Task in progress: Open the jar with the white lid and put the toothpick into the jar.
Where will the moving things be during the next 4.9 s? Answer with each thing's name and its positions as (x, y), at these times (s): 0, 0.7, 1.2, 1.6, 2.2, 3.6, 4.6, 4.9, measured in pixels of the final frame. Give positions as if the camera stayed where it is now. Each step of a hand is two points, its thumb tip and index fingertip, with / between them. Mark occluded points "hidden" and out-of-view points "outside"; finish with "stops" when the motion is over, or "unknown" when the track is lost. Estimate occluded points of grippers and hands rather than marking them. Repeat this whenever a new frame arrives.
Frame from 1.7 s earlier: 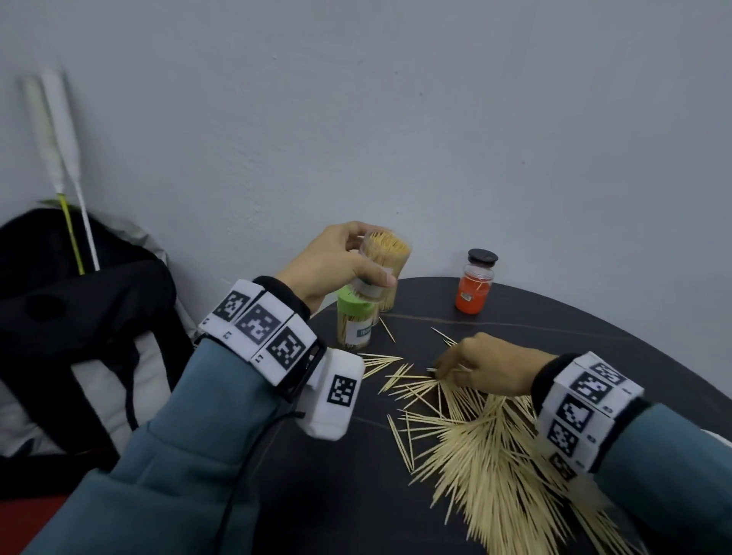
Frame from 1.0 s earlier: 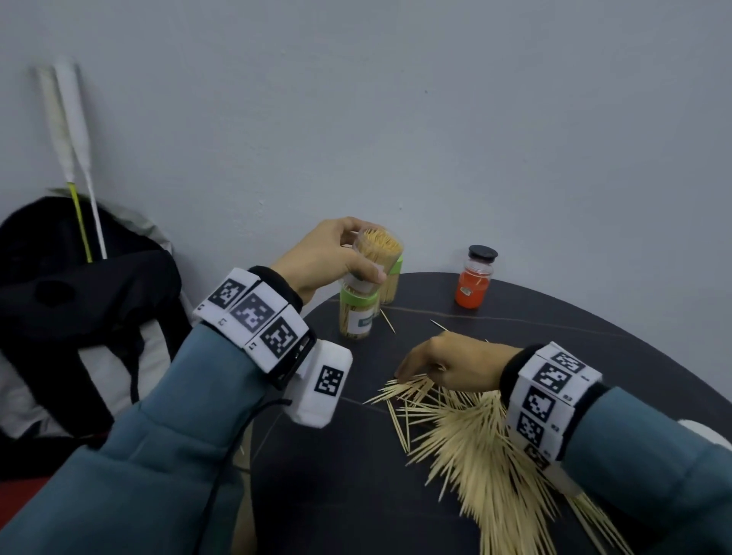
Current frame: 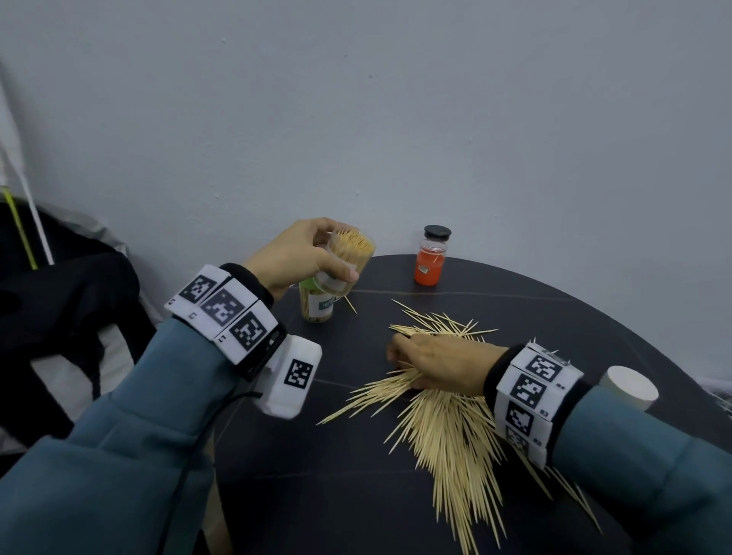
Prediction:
labelled clear toothpick jar: (345, 262) (363, 276) (381, 291) (409, 306) (410, 309) (419, 309) (402, 298) (406, 294)
bunch of toothpicks: (406, 360) (413, 335) (450, 278) (443, 233) (429, 261) (429, 282) (408, 278) (410, 278)
left hand: (358, 280)/(360, 237) (373, 293)/(376, 249) (399, 307)/(395, 264) (423, 321)/(426, 280) (425, 319)/(430, 275) (434, 318)/(441, 285) (418, 299)/(421, 273) (415, 312)/(421, 266)
right hand: (405, 381)/(386, 357) (423, 360)/(406, 354) (443, 283)/(435, 286) (436, 215)/(427, 213) (418, 270)/(397, 262) (443, 252)/(408, 252) (430, 279)/(409, 254) (422, 287)/(408, 245)

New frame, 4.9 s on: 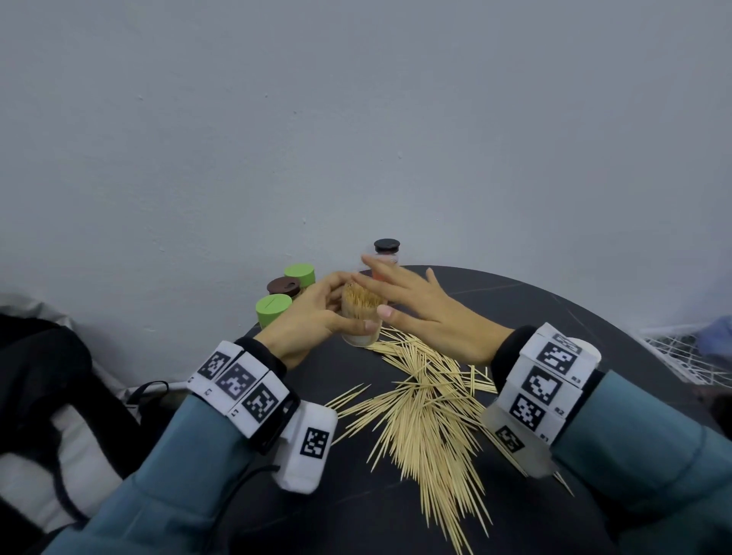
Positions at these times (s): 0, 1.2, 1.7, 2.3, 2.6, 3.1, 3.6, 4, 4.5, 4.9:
labelled clear toothpick jar: (363, 314) (435, 327) (504, 325) (463, 329) (449, 338) (436, 344) (443, 343) (368, 329) (285, 350) (268, 355)
white jar lid: (590, 349) (590, 349) (581, 356) (549, 285) (491, 310) (465, 316) (469, 317) (386, 301) (288, 320) (263, 329)
bunch of toothpicks: (363, 298) (440, 314) (509, 305) (471, 311) hidden hidden hidden hidden hidden hidden
left hand: (373, 329)/(372, 284) (449, 349)/(450, 297) (525, 335)/(512, 289) (484, 329)/(466, 292) (471, 349)/(453, 310) (463, 351)/(444, 316) (469, 352)/(449, 314) (383, 332)/(364, 291) (300, 350)/(272, 326) (282, 352)/(260, 340)
right hand: (373, 306)/(353, 269) (495, 308)/(488, 283) (566, 366)/(541, 321) (520, 265)/(497, 271) (472, 297)/(447, 284) (447, 304)/(430, 294) (452, 309)/(436, 301) (464, 374)/(447, 368) (453, 398)/(429, 381) (454, 398)/(426, 380)

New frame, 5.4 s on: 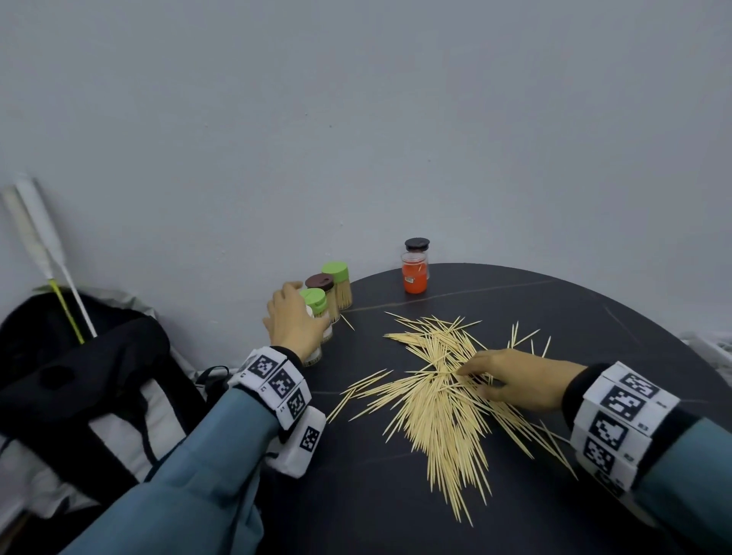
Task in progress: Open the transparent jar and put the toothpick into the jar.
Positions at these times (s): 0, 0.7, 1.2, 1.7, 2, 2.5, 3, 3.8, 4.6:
labelled clear toothpick jar: (311, 350) (305, 343) (300, 337) stops
transparent jar: (416, 257) (416, 257) (440, 270) (462, 281) (472, 291) (471, 298) (456, 310) (464, 316) (462, 317)
black jar lid: (416, 244) (416, 244) (442, 249) (468, 255) (479, 265) (493, 269) (486, 282) (497, 293) (617, 384)
left hand: (329, 313)/(300, 283) (425, 259)/(410, 239) (438, 258)/(429, 235) (466, 278)/(465, 250) (482, 288)/(480, 260) (487, 298)/(474, 267) (478, 310)/(473, 278) (477, 317)/(478, 288) (474, 319)/(468, 282)
right hand: (469, 384)/(448, 366) (503, 348)/(482, 327) (500, 346)/(483, 325) (501, 345)/(484, 326) (503, 347)/(486, 328) (508, 341)/(487, 329) (467, 275)/(465, 279) (490, 271)/(491, 304) (575, 390)/(556, 325)

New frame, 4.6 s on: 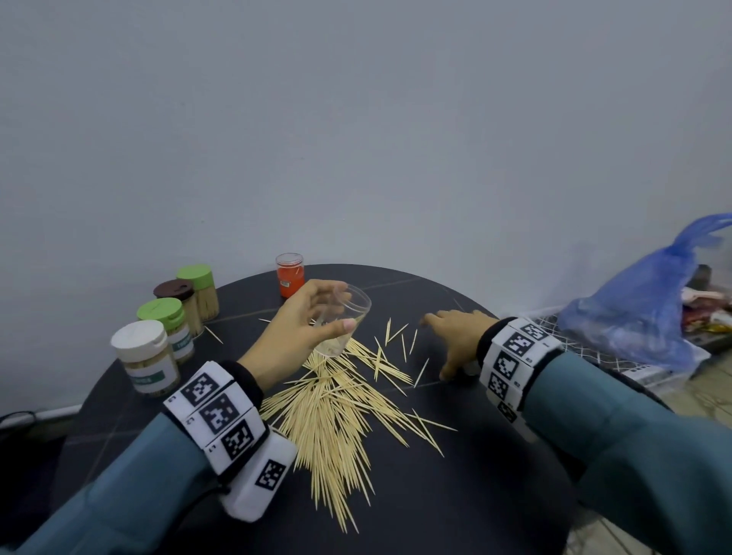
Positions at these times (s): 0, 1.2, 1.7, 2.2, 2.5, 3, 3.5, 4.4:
transparent jar: (341, 319) (307, 302) (303, 300) (302, 301) (297, 302) (297, 310) (299, 327) (301, 319)
bunch of toothpicks: hidden (314, 345) (320, 342) (325, 340) (342, 350) (347, 340) (342, 253) (325, 284)
left hand: (353, 321)/(346, 285) (316, 299)/(304, 268) (311, 297)/(299, 266) (311, 298)/(298, 266) (307, 299)/(295, 267) (309, 305)/(298, 277) (314, 326)/(307, 295) (318, 316)/(309, 286)
right hand: (438, 375)/(421, 319) (304, 361)/(336, 348) unknown

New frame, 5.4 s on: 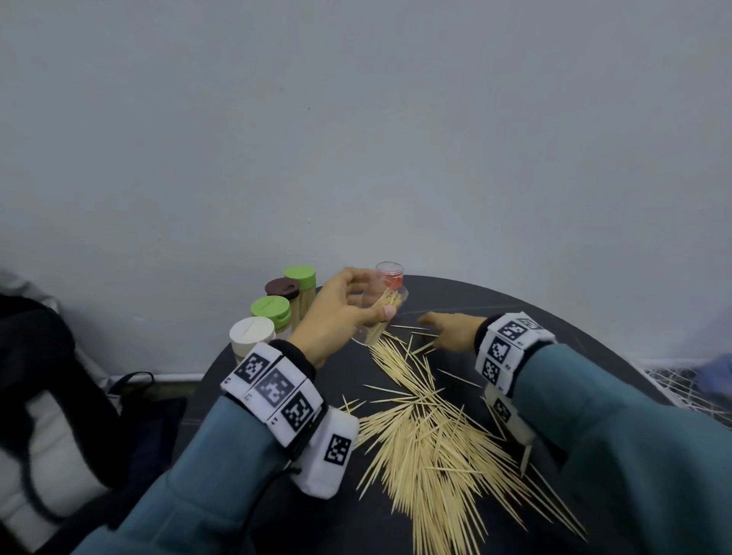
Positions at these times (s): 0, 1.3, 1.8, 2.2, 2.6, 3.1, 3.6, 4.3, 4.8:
transparent jar: (379, 312) (314, 271) (309, 271) (312, 273) (324, 281) (329, 285) (335, 291) (340, 295) (341, 297)
bunch of toothpicks: (382, 315) (319, 277) (312, 275) (315, 277) (328, 287) (332, 291) (339, 298) (344, 302) (345, 304)
bunch of toothpicks: hidden hidden hidden hidden hidden (384, 399) (397, 420) (395, 418) (396, 402)
single toothpick: (310, 337) (310, 337) (308, 335) (333, 346) (362, 364) hidden hidden hidden hidden
left hand: (393, 307)/(378, 273) (328, 266)/(310, 237) (321, 265)/(304, 239) (324, 266)/(309, 240) (337, 278)/(322, 248) (344, 285)/(329, 254) (349, 290)/(335, 258) (354, 294)/(341, 263) (357, 296)/(344, 265)
right hand: (434, 339)/(420, 316) (377, 343)/(364, 332) (341, 341)/(303, 330) (362, 358)/(330, 353) (383, 370)/(361, 343) (380, 408)/(359, 389) (396, 447)/(366, 404) (388, 422)/(373, 402) (414, 398)/(387, 395)

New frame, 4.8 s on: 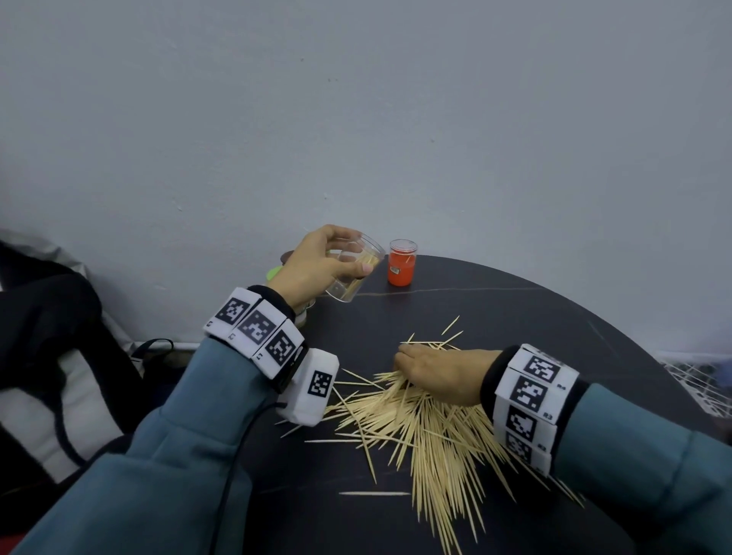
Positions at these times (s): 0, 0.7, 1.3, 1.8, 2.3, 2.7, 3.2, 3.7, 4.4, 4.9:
transparent jar: (355, 268) (367, 278) (393, 298) (402, 294) (408, 303) (414, 308) (421, 316) (423, 318) stops
bunch of toothpicks: (358, 275) (369, 286) (400, 310) (406, 307) (412, 312) (419, 317) (427, 324) (429, 327) stops
bunch of toothpicks: (405, 372) (444, 281) (420, 248) (415, 287) (418, 303) (424, 310) (433, 318) (434, 321) stops
bunch of toothpicks: hidden hidden hidden hidden hidden hidden (511, 432) (483, 424) (483, 419) (472, 406)
left hand: (371, 266)/(359, 236) (382, 279)/(372, 247) (406, 297)/(408, 264) (412, 289)/(413, 259) (430, 305)/(423, 268) (434, 311)/(434, 276) (436, 317)/(441, 283) (436, 320)/(442, 286) stops
right hand: (423, 369)/(396, 365) (434, 262)/(423, 264) (419, 231)/(409, 225) (430, 244)/(411, 258) (445, 263)/(413, 263) (461, 275)/(447, 269) (468, 442)/(498, 390) (438, 422)/(467, 378) (449, 418)/(467, 378) (455, 389)/(460, 381)

